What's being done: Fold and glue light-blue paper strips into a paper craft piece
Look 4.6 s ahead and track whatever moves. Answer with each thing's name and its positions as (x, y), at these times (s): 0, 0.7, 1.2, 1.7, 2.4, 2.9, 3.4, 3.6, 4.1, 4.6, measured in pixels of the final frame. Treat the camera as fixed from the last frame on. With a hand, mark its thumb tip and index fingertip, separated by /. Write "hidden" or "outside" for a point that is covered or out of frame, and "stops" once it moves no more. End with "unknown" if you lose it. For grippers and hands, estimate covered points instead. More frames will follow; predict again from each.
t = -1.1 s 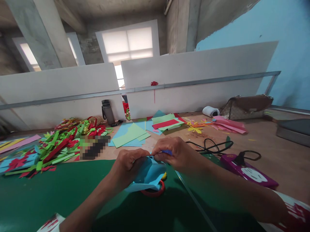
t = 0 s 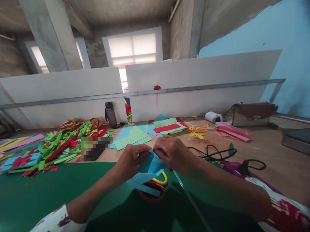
light-blue folded paper bag: (148, 169) (152, 167) (152, 165) (152, 160) (151, 155) (150, 155) (152, 149) (154, 148) (153, 155) (147, 168)
left hand: (149, 152)/(154, 156) (160, 153)/(159, 159) (159, 152)/(159, 158) (157, 152)/(156, 156) (149, 146)/(151, 149) (148, 144)/(148, 147) (149, 147)/(148, 141) (150, 147)/(149, 146) (151, 154)/(149, 143) (148, 149)/(149, 158)
right hand: (156, 149)/(156, 155) (164, 150)/(165, 155) (164, 149)/(165, 154) (164, 147)/(166, 152) (165, 142)/(165, 145) (169, 141)/(165, 138) (156, 163)/(155, 141) (161, 153)/(156, 142) (160, 150)/(161, 154) (156, 158)/(153, 157)

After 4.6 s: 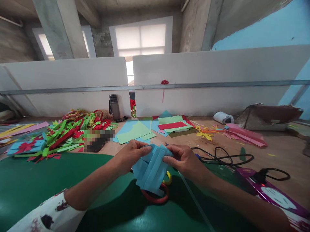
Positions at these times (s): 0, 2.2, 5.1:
light-blue folded paper bag: (153, 168) (144, 162) (148, 166)
left hand: (155, 147)/(154, 156) (142, 143)/(140, 153) (145, 144)/(144, 156)

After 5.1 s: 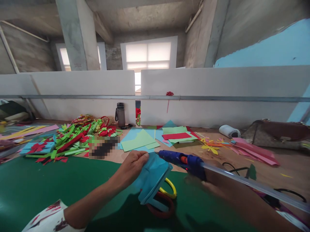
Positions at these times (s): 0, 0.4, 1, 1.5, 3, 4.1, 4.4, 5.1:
light-blue folded paper bag: (153, 176) (149, 172) (145, 166) (145, 164) (150, 174) (145, 179) (143, 178) (167, 181)
blue hot glue gun: hidden (186, 151) (183, 161) (189, 164) stops
long light-blue paper strip: hidden (128, 180) (128, 180) (128, 180) (179, 129) (159, 149) (160, 154) (210, 133)
left hand: (151, 153)/(149, 165) (147, 149)/(142, 160) (144, 147)/(139, 156) (142, 146)/(138, 154) (145, 151)/(144, 151) (150, 152)/(159, 154) (151, 151)/(159, 155) (166, 156)/(169, 165)

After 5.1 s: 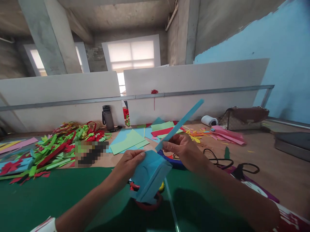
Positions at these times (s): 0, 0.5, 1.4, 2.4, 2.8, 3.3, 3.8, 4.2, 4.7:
light-blue folded paper bag: (150, 175) (153, 184) (153, 189) (153, 188) (156, 176) (156, 172) (156, 174) stops
long light-blue paper strip: (180, 125) (173, 129) (173, 127) (172, 129) (184, 125) (184, 124) (189, 126) (195, 129) (197, 129)
left hand: (148, 152)/(152, 160) (151, 157)/(157, 161) (155, 163)/(157, 163) (155, 162)/(159, 166) (159, 159)/(162, 161) (158, 157)/(160, 159) (157, 157)/(160, 164) stops
right hand: (160, 144)/(161, 144) (158, 153)/(158, 153) (156, 156)/(158, 157) (154, 163)/(150, 163) (158, 157)/(157, 160) (157, 152)/(157, 156) (157, 152)/(157, 156) (159, 153)/(158, 157) (160, 155)/(161, 160)

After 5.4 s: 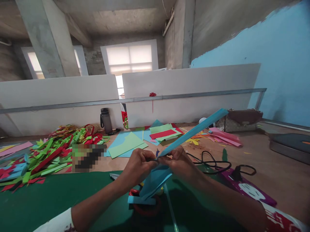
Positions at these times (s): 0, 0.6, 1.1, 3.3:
light-blue folded paper bag: (155, 179) (155, 150) (154, 151) (137, 155)
blue hot glue gun: hidden (166, 168) (166, 168) (163, 152)
long light-blue paper strip: (192, 133) (199, 134) (196, 139) (154, 160)
left hand: (157, 164)/(159, 170) (140, 146)/(146, 144) (142, 153)/(145, 148) (132, 143)/(136, 140)
right hand: (158, 159)/(160, 164) (164, 139)/(166, 140) (163, 139)/(166, 142) (156, 161)/(154, 144)

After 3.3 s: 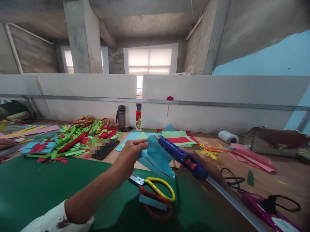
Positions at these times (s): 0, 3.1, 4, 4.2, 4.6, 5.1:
light-blue folded paper bag: (156, 157) (153, 158) (153, 158) (154, 158) (154, 158) (145, 142)
blue hot glue gun: (185, 159) hidden (180, 171) (179, 172) (181, 170) (185, 154)
long light-blue paper strip: (174, 166) hidden hidden hidden hidden (160, 145)
left hand: (153, 144)/(156, 142) (154, 147)/(160, 147) (154, 147)/(160, 148) (154, 148)/(161, 149) (155, 148)/(162, 150) (143, 136)/(145, 133)

